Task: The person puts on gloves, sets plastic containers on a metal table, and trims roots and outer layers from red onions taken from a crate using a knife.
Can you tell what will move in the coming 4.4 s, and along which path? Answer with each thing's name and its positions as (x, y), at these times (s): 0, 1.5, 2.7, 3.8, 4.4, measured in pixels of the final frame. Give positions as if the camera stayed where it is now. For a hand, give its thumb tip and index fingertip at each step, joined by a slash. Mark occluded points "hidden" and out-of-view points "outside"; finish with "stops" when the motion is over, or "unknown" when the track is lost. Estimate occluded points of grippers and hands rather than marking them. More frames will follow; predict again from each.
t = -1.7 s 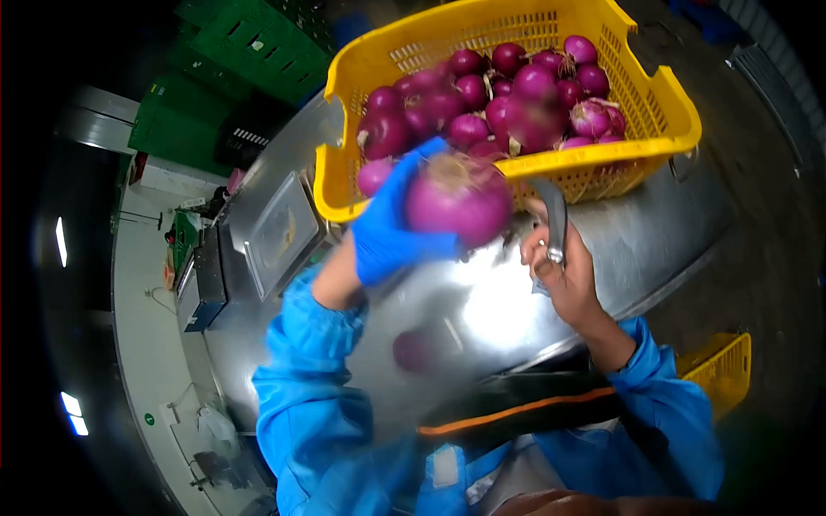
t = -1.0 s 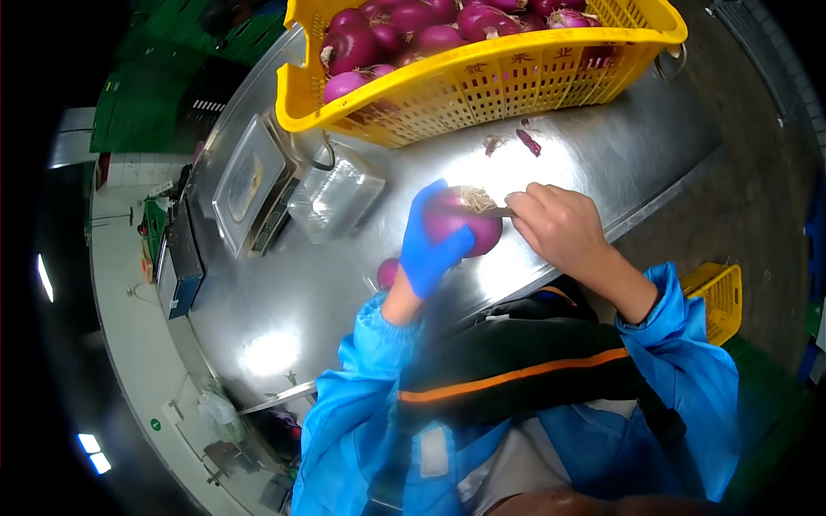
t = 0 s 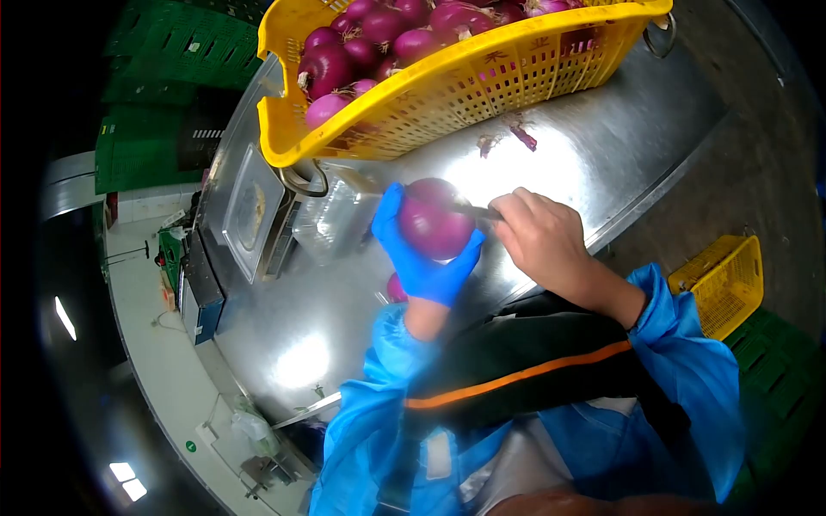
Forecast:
curved knife: (480, 212) (475, 228) (496, 219) (497, 207) (450, 261)
red onion: (436, 219) (462, 247) (467, 231) (460, 240) (410, 269)
left hand: (479, 231)/(401, 188) (445, 246)/(458, 210) (474, 243)/(431, 200) (482, 260)/(431, 208) (451, 271)/(409, 235)
right hand: (502, 224)/(501, 210) (513, 232)/(507, 221) (525, 226)/(516, 213) (493, 221)/(477, 218) (447, 272)/(445, 257)

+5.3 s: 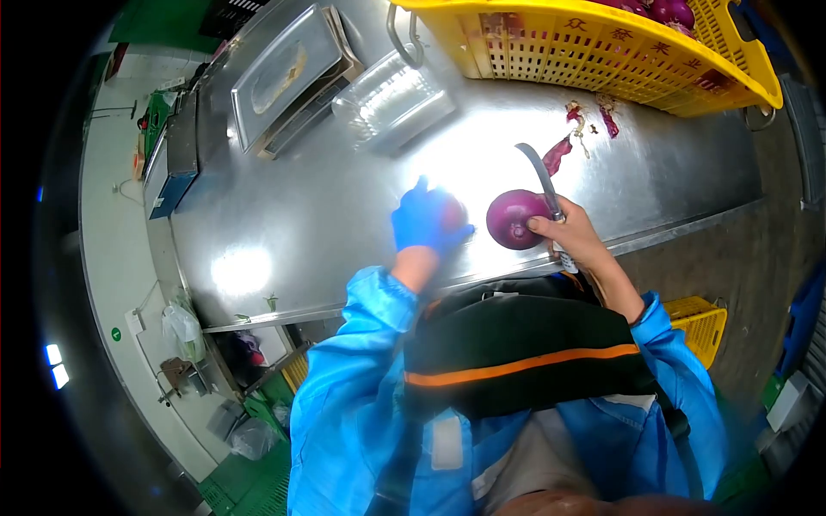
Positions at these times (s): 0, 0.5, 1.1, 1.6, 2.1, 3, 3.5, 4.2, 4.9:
curved knife: (549, 193) (504, 193) (456, 201) (497, 181) (556, 168) (601, 145) (616, 136) (597, 175) (612, 153)
red onion: (518, 219) (457, 201) (333, 207) (234, 186) stops
red onion: (445, 217) (412, 221) (316, 238) (241, 209) stops
large red onion: outside outside outside outside outside outside outside (546, 175) (537, 171)
clear plastic tray: (478, 227) (433, 226) (332, 226) (250, 196) stops
clear plastic tray: hidden hidden hidden (392, 97) (360, 160) (509, 176) (509, 176) hidden hidden
left hand: (459, 219)/(439, 184) (401, 214)/(395, 195) (290, 230)/(292, 227) (386, 138)/(377, 134) (392, 195)/(384, 199) outside outside (516, 133)/(551, 135) (553, 176)/(514, 118)
right hand: (531, 221)/(530, 199) (492, 213)/(501, 194) (449, 219)/(448, 214) (484, 199)/(482, 198) (542, 188)/(539, 191) (600, 165)/(593, 167) (614, 153)/(604, 152) (613, 194)/(620, 181) (609, 177)/(604, 154)

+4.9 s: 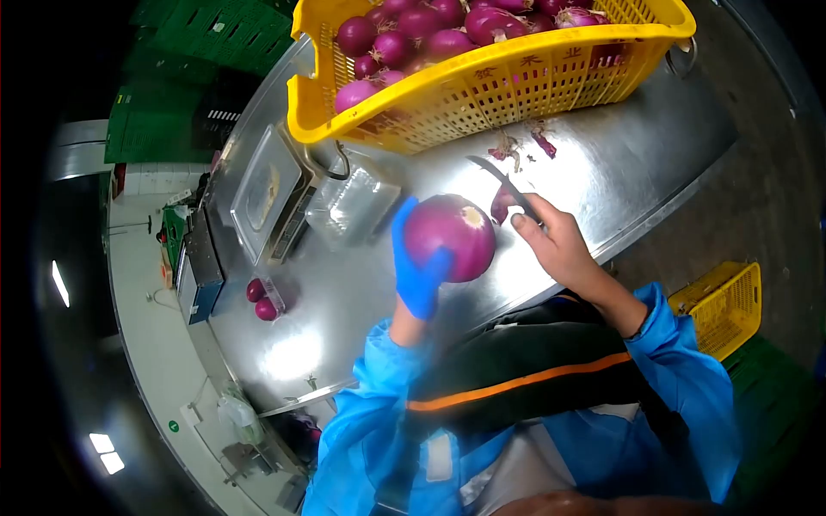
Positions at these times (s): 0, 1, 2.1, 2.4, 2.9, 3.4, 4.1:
curved knife: (514, 193) (529, 219) (536, 218) (522, 204) (513, 220) (530, 213) (513, 205)
large red onion: (449, 239) (481, 216) (458, 225) (486, 235) (486, 223) (485, 229) (447, 253)
left hand: (443, 248)/(417, 201) (468, 248)/(472, 195) (446, 233)/(454, 201) (462, 226)/(491, 198) (482, 236)/(478, 197) (455, 240)/(479, 202) (429, 265)/(404, 242)
right hand: (514, 219)/(509, 196) (532, 205)/(508, 218) (542, 235)/(535, 216) (530, 223)/(514, 208) (542, 235)/(538, 217) (508, 221)/(524, 172) (516, 229)/(521, 217)

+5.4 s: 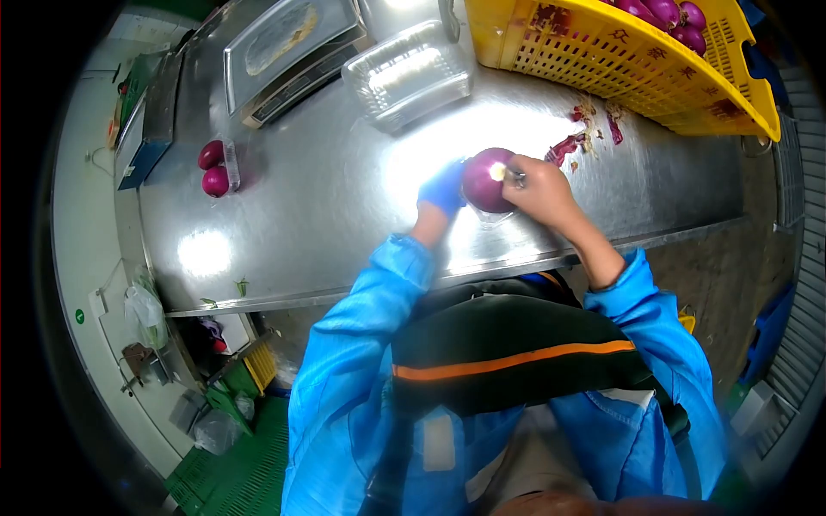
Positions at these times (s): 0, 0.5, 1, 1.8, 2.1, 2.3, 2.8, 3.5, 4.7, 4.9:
curved knife: (515, 175) (545, 171) (491, 163) (563, 178) (587, 169) (597, 164) (605, 153) (659, 154) (646, 195) (638, 175)
large red onion: (490, 179) (346, 205) (240, 194) stops
light purple onion: outside outside outside outside outside outside outside (633, 131) (604, 175) (611, 172)
clear plastic tray: (490, 204) (359, 207) (251, 191) stops
clear plastic tray: (407, 74) (407, 74) (407, 74) (391, 80) (494, 207) (516, 201) stops
left hand: (466, 178)/(466, 163) (326, 221)/(322, 211) (230, 213)/(215, 219) (412, 126)/(397, 129) (508, 213)/(505, 194) (556, 51)/(571, 22) (523, 4)/outside (654, 164)/(624, 72) (616, 153)/(595, 138) (622, 209)/(602, 129)
right hand: (512, 177)/(518, 171) (530, 185)/(532, 190) (478, 182)/(481, 182) (546, 190)/(543, 194) (571, 183)/(567, 189) (586, 179)/(581, 187) (599, 169)/(596, 175) (657, 155)/(628, 132) (633, 194)/(640, 162) (635, 179)/(610, 173)

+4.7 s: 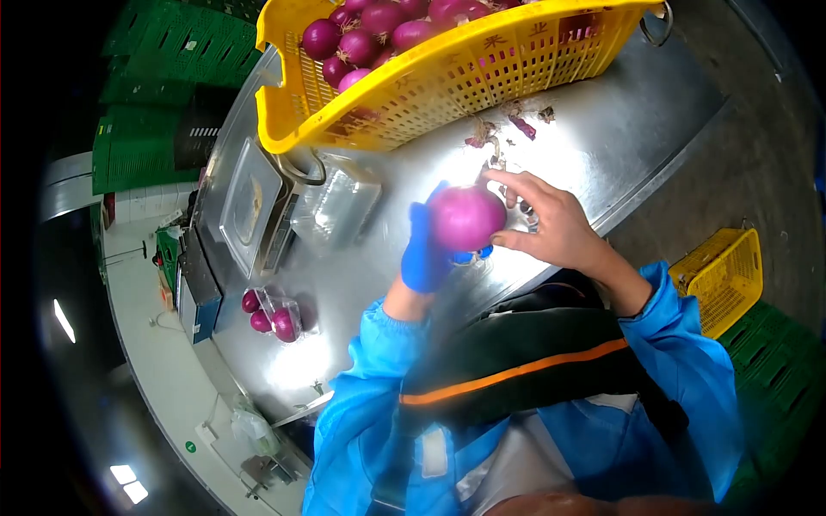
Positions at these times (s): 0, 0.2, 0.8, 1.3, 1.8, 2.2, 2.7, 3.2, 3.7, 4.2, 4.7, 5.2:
curved knife: (523, 206) (522, 182) (479, 227) (504, 218) (550, 176) (552, 125) (577, 161) (496, 213) (492, 197) (498, 198) (453, 245) (476, 232)
light purple onion: (466, 219) (481, 206) (467, 234) (456, 230) (489, 166) (530, 143) (537, 155) (478, 226) (456, 248) (426, 275) (425, 269) (431, 272)
left hand: (438, 209)/(456, 182) (483, 248)/(446, 177) (469, 241)/(458, 202) (463, 236)/(440, 200) (448, 213)/(453, 187) (534, 174)/(507, 126) (543, 178)/(498, 121) (444, 225)/(480, 190) (450, 272)/(459, 220) (419, 284)/(431, 251) (402, 280)/(425, 249) (416, 276)/(440, 241)
right hand: (503, 218)/(498, 178) (513, 192)/(497, 197) (517, 222)/(511, 211) (527, 226)/(518, 205) (523, 201)/(520, 191) (541, 142)/(548, 122) (573, 152)/(547, 164) (533, 216)/(528, 206) (486, 236)/(490, 219) (494, 227)/(493, 203) (466, 250)/(465, 240) (502, 240)/(494, 229)

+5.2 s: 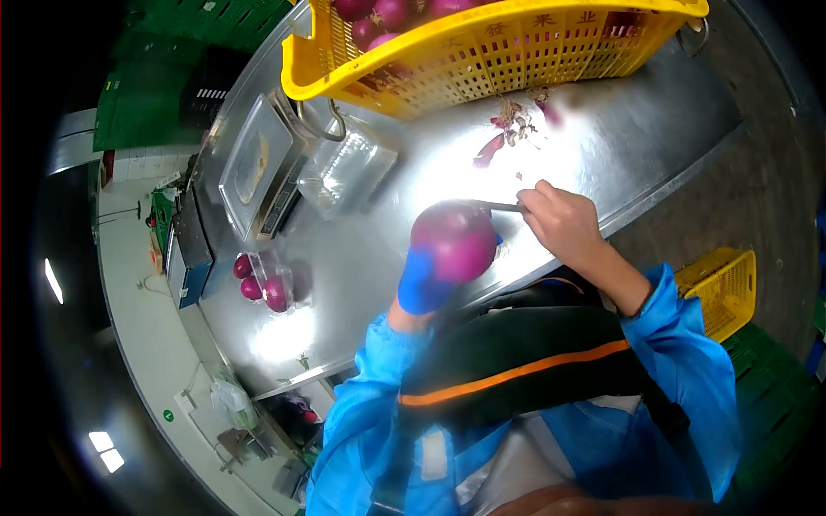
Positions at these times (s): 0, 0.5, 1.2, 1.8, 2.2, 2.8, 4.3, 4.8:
curved knife: (501, 206) (523, 178) (539, 159) (557, 147) (558, 147) (656, 79) (553, 173) (564, 151)
red onion: hidden outside outside outside outside (590, 42) (511, 189) (494, 194)
left hand: (447, 238)/(469, 208) (475, 276)/(450, 220) outside outside outside (605, 54)/outside (523, 225)/(493, 151) (496, 204)/(506, 167)
right hand: (526, 217)/(520, 205) (517, 201)/(523, 200) (539, 171)/(545, 172) (560, 155)/(565, 155) (561, 153)/(564, 153) (647, 78)/(618, 56) (551, 165)/(525, 179) (549, 191)/(546, 168)

